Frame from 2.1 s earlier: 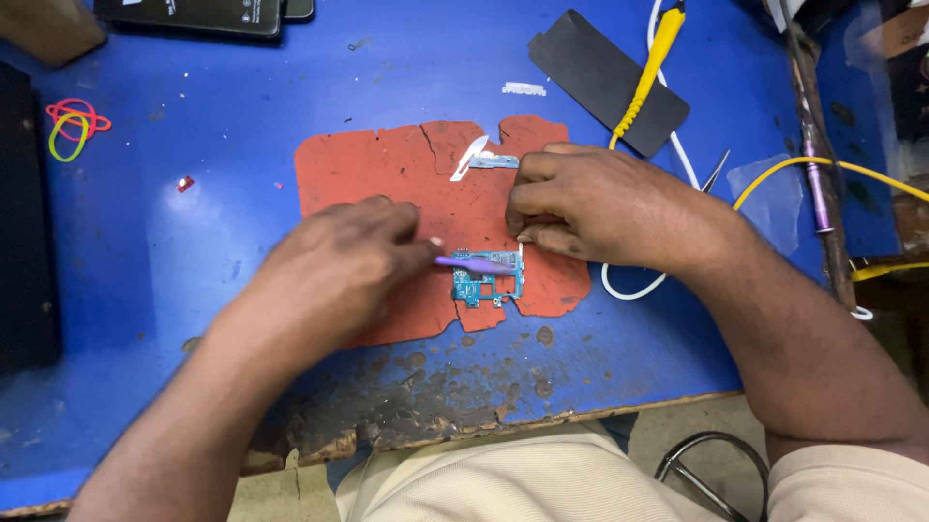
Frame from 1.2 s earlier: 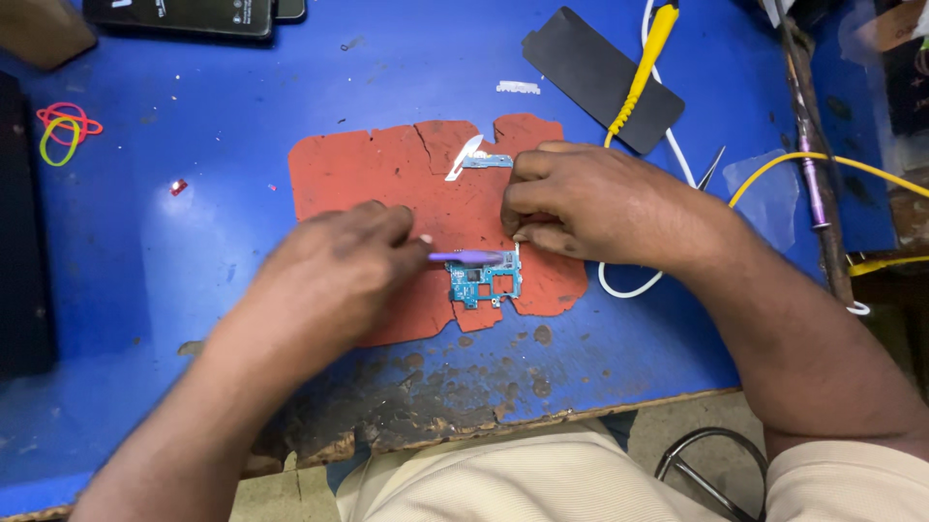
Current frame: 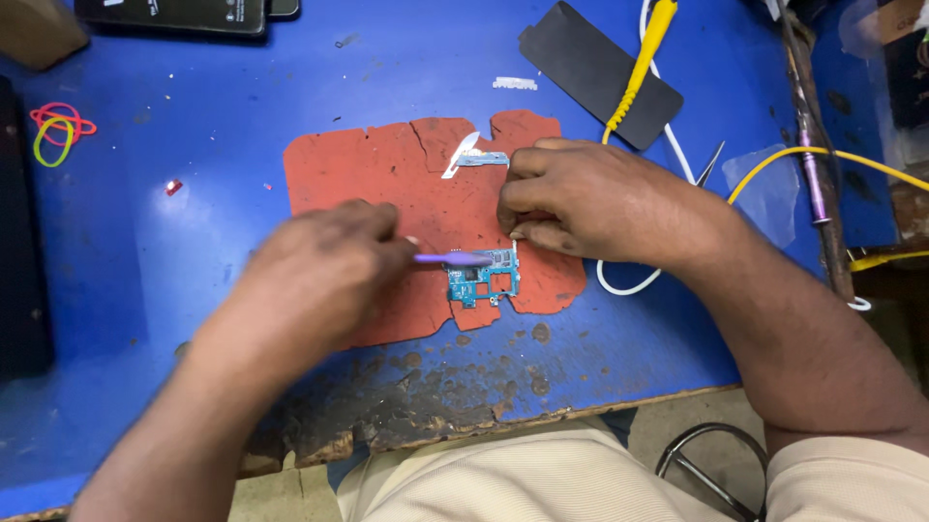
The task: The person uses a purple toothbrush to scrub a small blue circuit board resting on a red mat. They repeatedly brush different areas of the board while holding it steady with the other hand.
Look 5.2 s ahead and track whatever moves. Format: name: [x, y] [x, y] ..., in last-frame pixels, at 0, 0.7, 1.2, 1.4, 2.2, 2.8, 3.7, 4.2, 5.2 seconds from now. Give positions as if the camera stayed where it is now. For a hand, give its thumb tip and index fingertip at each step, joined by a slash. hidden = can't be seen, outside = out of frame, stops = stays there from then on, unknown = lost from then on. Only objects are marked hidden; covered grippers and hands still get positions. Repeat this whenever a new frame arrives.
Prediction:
purple toothbrush: [420, 258] [426, 275] [410, 270] [401, 267] [488, 251] [563, 162] [505, 231] [514, 223] [498, 229]
small blue circuit board: [482, 273] [487, 270] [483, 268] [479, 269] [474, 286] [480, 277] [473, 249] stops
left hand: [386, 269]/[408, 255] [377, 274]/[388, 273] [352, 276]/[373, 271] [339, 271]/[384, 255] [452, 266]/[428, 228] [456, 323]/[494, 242] [463, 295]/[474, 206] stops
right hand: [528, 241]/[522, 227] [529, 239]/[523, 226] [529, 242]/[523, 228] [527, 244]/[523, 230] [487, 283]/[469, 247] [573, 180]/[553, 170] [542, 238]/[525, 224] [540, 237]/[524, 224] [537, 246]/[521, 230]

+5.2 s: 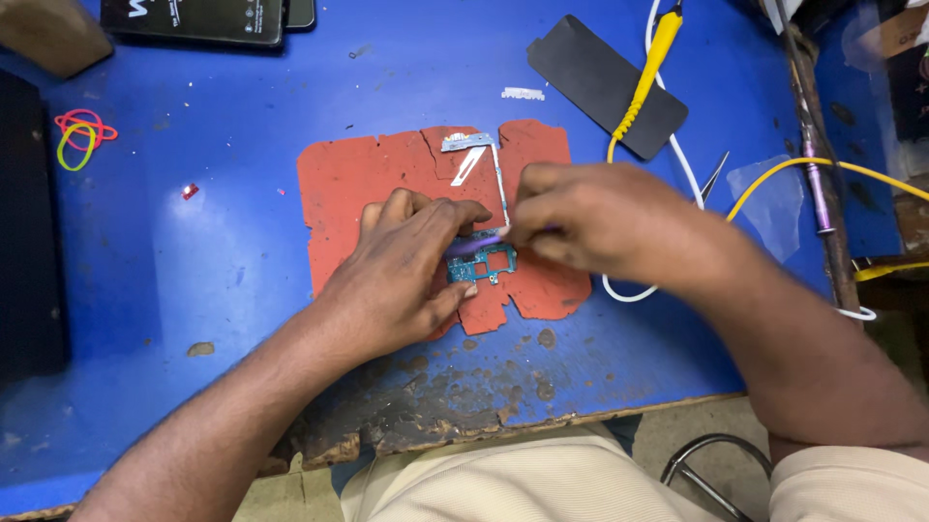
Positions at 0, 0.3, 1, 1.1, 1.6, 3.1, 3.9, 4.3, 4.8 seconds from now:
purple toothbrush: [502, 235] [490, 241] [486, 238] [513, 230] [495, 235] [498, 241] [526, 226] [492, 238] [521, 234]

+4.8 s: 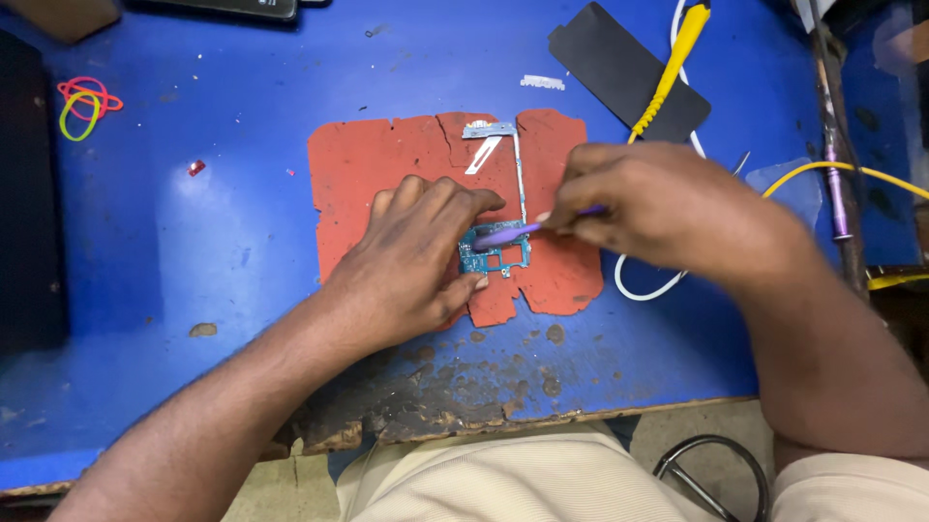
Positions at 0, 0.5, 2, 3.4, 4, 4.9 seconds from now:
purple toothbrush: [539, 226] [500, 241] [512, 221] [501, 228] [543, 219] [533, 242]
right hand: [559, 245]/[542, 233] [554, 250]/[532, 238] [549, 246]/[526, 232] [555, 242]/[536, 232] [573, 244]/[550, 228] [560, 264]/[539, 251]

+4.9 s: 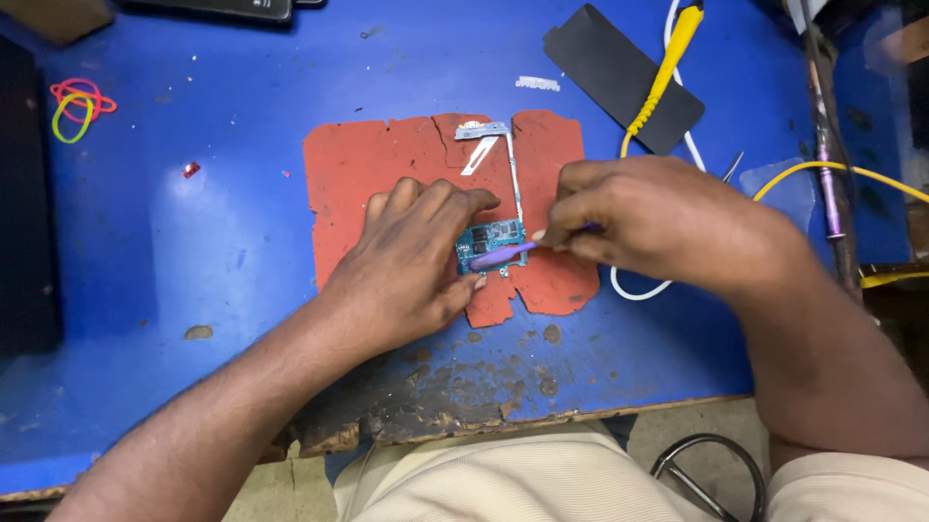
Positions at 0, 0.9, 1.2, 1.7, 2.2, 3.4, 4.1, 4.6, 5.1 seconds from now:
purple toothbrush: [533, 244] [509, 245] [508, 239] [560, 216] [523, 229] [562, 209] [542, 215] [525, 232] [541, 225]
left hand: [472, 286]/[491, 203] [459, 282]/[495, 200] stops
right hand: [559, 266]/[539, 252] [554, 256]/[528, 244] [566, 247]/[541, 234] [582, 239]/[562, 225] [576, 235]/[560, 218] [586, 230]/[568, 214] [578, 232]/[556, 215] [573, 241]/[552, 227] [571, 242]/[547, 231]

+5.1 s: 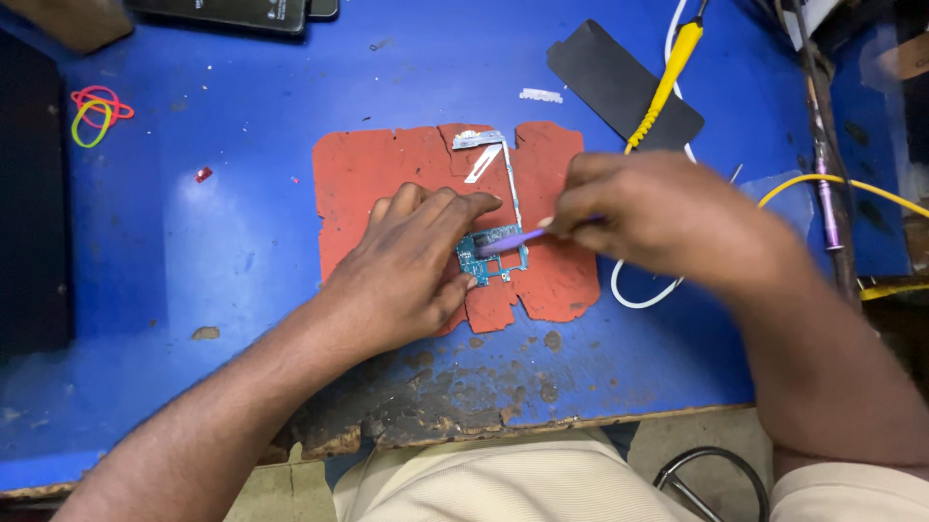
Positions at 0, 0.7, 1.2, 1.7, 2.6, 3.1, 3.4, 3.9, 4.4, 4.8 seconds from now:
purple toothbrush: [541, 232] [503, 232] [534, 224] [528, 226] [544, 226] [502, 257] [497, 265] [602, 157] [611, 130] [533, 228]
small blue circuit board: [492, 254] [492, 257] [493, 255] [493, 257] [492, 257] [488, 257] [488, 255] [494, 253] [506, 282] [507, 286]
left hand: [456, 285]/[493, 205] [456, 284]/[493, 204] [457, 286]/[493, 206] [458, 287]/[493, 208] [459, 289]/[493, 208] [457, 287]/[491, 207] [459, 291]/[491, 208] [459, 284]/[490, 197] [457, 298]/[501, 233] [471, 315]/[502, 189]
right hand: [571, 249]/[548, 238] [561, 248]/[529, 232] [570, 240]/[540, 228] [578, 232]/[558, 217] [574, 242]/[550, 229] [566, 268]/[527, 251] [552, 272]/[518, 257] [631, 171]/[614, 139] [620, 138]/[612, 118] [552, 226]/[564, 197]

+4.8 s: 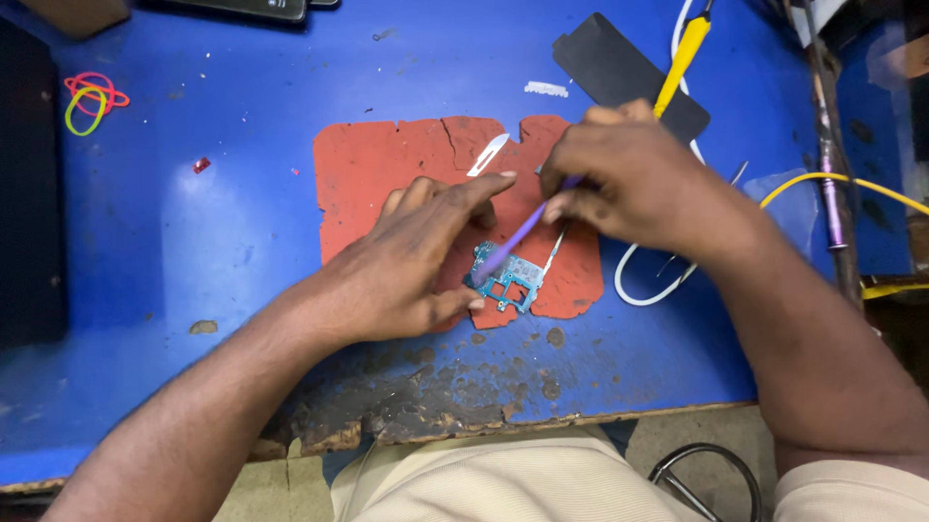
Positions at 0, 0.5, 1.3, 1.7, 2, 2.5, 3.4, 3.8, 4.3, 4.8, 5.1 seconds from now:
purple toothbrush: [534, 218] [524, 210] [518, 235] [531, 218] [529, 221] [529, 244] [564, 211] [571, 211] [577, 207] [562, 234] [550, 245]
left hand: [470, 305]/[504, 176] [484, 306]/[511, 173] [484, 303]/[507, 173] [471, 309]/[512, 181] [454, 286]/[507, 178] [450, 277]/[512, 185] [453, 281]/[511, 192] stops
right hand: [553, 216]/[565, 186] [534, 203]/[544, 181] [553, 205]/[559, 196] [551, 201]/[563, 188] [561, 200]/[554, 189] [563, 217]/[561, 205] [566, 200]/[566, 182] [595, 187]/[595, 178] [590, 198]/[589, 185] [592, 206]/[593, 188] [571, 217]/[570, 197]

